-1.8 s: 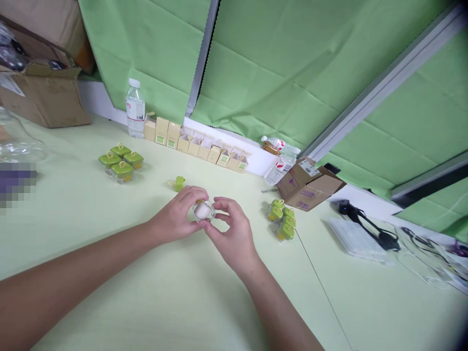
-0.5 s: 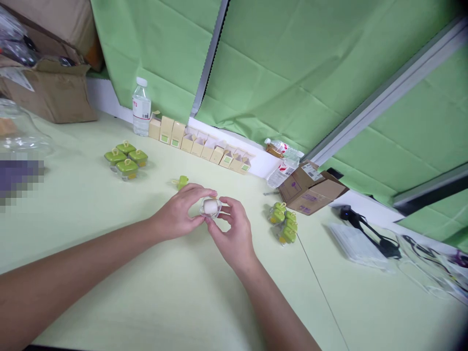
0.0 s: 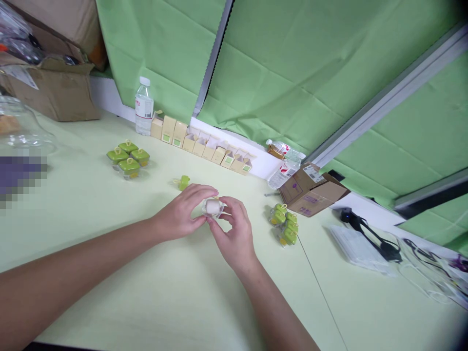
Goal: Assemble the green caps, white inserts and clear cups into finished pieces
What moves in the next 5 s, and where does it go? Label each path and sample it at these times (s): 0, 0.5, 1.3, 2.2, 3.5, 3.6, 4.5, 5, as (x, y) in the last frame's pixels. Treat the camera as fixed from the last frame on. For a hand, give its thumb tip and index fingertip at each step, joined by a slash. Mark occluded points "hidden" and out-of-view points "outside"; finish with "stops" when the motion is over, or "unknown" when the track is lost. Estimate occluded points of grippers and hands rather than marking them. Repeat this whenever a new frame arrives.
clear plastic cup: (213, 209) (212, 207) (212, 204) (211, 213) (202, 211) (200, 214) hidden hidden
white insert: (213, 207) (212, 207) (211, 203) (212, 212) (225, 210) (221, 213) (218, 210) (214, 208)
green cap with loop: (184, 182) (184, 182) (184, 182) (184, 182) (184, 182) (184, 182) (199, 201) (204, 208)
left hand: (204, 212)/(219, 196) (205, 214)/(215, 196) (203, 210)/(220, 192) (201, 217)/(224, 205) (204, 219)/(206, 208) (201, 220)/(207, 212) (196, 209)/(207, 197) (200, 212)/(217, 201)
right hand: (213, 219)/(218, 200) (208, 220)/(222, 203) (208, 218)/(222, 203) (219, 217)/(214, 207) (219, 213)/(222, 203) (214, 215)/(218, 204) (211, 215)/(218, 203) (218, 211)/(218, 200)

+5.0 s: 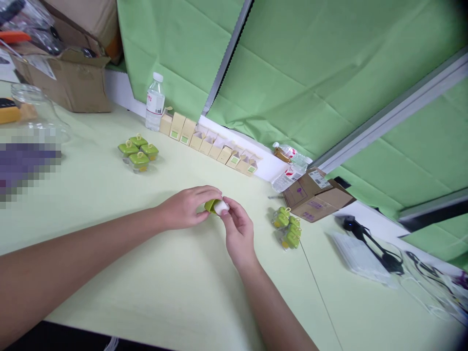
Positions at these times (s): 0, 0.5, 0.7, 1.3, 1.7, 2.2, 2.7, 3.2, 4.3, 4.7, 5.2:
green cap with loop: (211, 206) (210, 206) (210, 205) (211, 204) (211, 207) (208, 210) (216, 200) (214, 199) (209, 201) (211, 202) (208, 193)
left hand: (206, 210)/(224, 200) (210, 211)/(223, 202) (212, 212)/(223, 201) (210, 211)/(221, 198) (209, 211)/(222, 202) (210, 214)/(222, 204) (219, 206)/(223, 203) (220, 204)/(223, 204) (217, 208)/(221, 205) (217, 208)/(222, 206) (213, 194)/(219, 198)
right hand: (225, 210)/(224, 199) (221, 209)/(223, 201) (218, 211)/(223, 200) (224, 210)/(227, 200) (220, 211)/(224, 204) (216, 214)/(216, 199) (220, 212)/(226, 202) (219, 212)/(226, 203) (215, 215)/(221, 205) (216, 215)/(229, 206) (233, 206)/(236, 201)

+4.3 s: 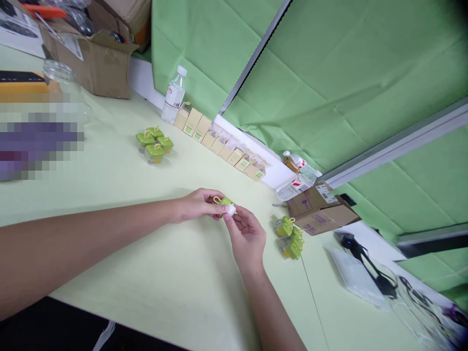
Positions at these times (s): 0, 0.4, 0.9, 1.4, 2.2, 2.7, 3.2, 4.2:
clear plastic cup: hidden hidden hidden hidden (238, 216) (238, 216) (223, 216) (220, 218)
white insert: (230, 210) (232, 210) (228, 203) hidden hidden hidden (238, 217) hidden
green cap with loop: (225, 203) (227, 203) (226, 195) (220, 216) (249, 208) (242, 209) (243, 212) (229, 214)
left hand: (230, 210)/(232, 207) (230, 210)/(233, 208) (229, 196)/(232, 200) (228, 230)/(223, 221) (229, 215)/(227, 211) (225, 218)/(229, 203) (214, 227)/(234, 197) (222, 232)/(220, 218)
right hand: (227, 217)/(233, 207) (227, 217)/(240, 209) (245, 210)/(246, 205) (229, 217)/(226, 216) (258, 205)/(256, 204) (253, 207)/(249, 206) (251, 208)/(247, 210) (238, 212)/(236, 211)

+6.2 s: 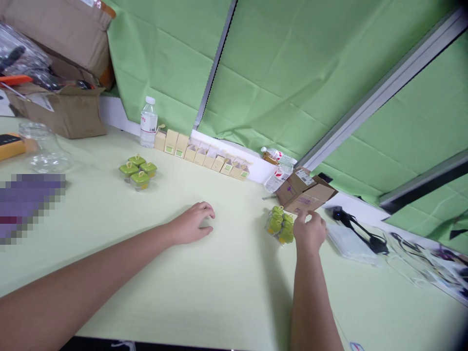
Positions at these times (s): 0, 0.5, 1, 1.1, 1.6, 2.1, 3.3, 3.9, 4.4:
green cap with loop: (140, 176) (140, 176) (140, 176) (140, 176) (179, 202) (219, 227) (212, 223) (238, 216) (223, 213)
clear plastic cup: (141, 185) (141, 185) (141, 185) (141, 185) (177, 208) (215, 233) hidden (193, 202) hidden
white insert: hidden hidden hidden hidden hidden hidden hidden (232, 215) (221, 221)
left hand: (211, 228)/(215, 222) (211, 229)/(215, 223) (211, 213)/(214, 209) (199, 194)/(202, 190) (180, 183)/(181, 181) (218, 245)/(224, 207) (212, 229)/(225, 208) (201, 208)/(195, 197) (208, 220)/(222, 203)
right hand: (301, 212)/(305, 212) (300, 214)/(286, 216) (309, 215)/(301, 214) (314, 216)/(313, 214) (241, 209)/(238, 204) (215, 225)/(208, 217) (221, 215)/(210, 216) (237, 209)/(236, 208) (220, 219)/(219, 211)

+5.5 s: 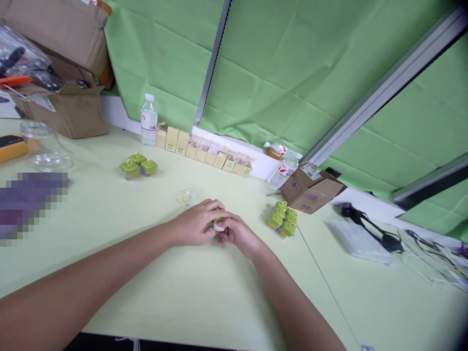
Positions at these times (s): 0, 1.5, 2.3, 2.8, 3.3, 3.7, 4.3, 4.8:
green cap with loop: (219, 221) (214, 205) (221, 206) (219, 212) (218, 208) (213, 200) stops
white insert: (219, 227) (227, 211) (221, 219) (221, 219) (221, 219) (221, 219) (217, 234) (215, 233)
left hand: (212, 227)/(235, 219) (216, 215)/(217, 200) (214, 205)/(218, 202) (219, 215)/(221, 213) (216, 210)/(218, 210) (211, 204)/(214, 203) (211, 205)/(213, 205) (210, 207)/(213, 207)
right hand: (218, 225)/(214, 223) (225, 218)/(227, 208) (228, 211)/(228, 208) (224, 216)/(224, 212) (230, 210)/(225, 207) (228, 215)/(225, 218) (221, 220)/(222, 230) (215, 236)/(216, 221)

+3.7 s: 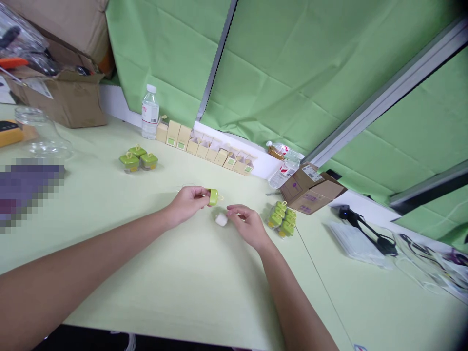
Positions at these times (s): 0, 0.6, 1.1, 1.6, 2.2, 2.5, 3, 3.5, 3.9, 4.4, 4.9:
green cap with loop: (214, 197) (213, 199) (215, 200) (215, 200) (216, 202) (217, 207) (217, 211) (217, 208) (218, 211) (220, 218) (225, 214)
white insert: (221, 219) (218, 231) (216, 230) (223, 222) (228, 220) stops
left hand: (212, 201)/(214, 199) (211, 202)/(213, 201) (210, 204)/(213, 204) (211, 204)/(215, 203) (212, 206)/(215, 205) (216, 211)/(218, 211) (218, 216)/(220, 211) (220, 212)/(219, 209) (221, 216)/(220, 212) (214, 219)/(214, 219) (213, 207)/(208, 208)
right hand: (228, 212)/(225, 215) (221, 217)/(222, 227) (214, 233)/(216, 218) (226, 214)/(228, 207) (240, 203)/(237, 202) (226, 212)/(224, 208) (224, 211)/(224, 211) (221, 213)/(223, 212) (223, 213)/(222, 212) (214, 226)/(214, 209) (220, 221)/(221, 208)

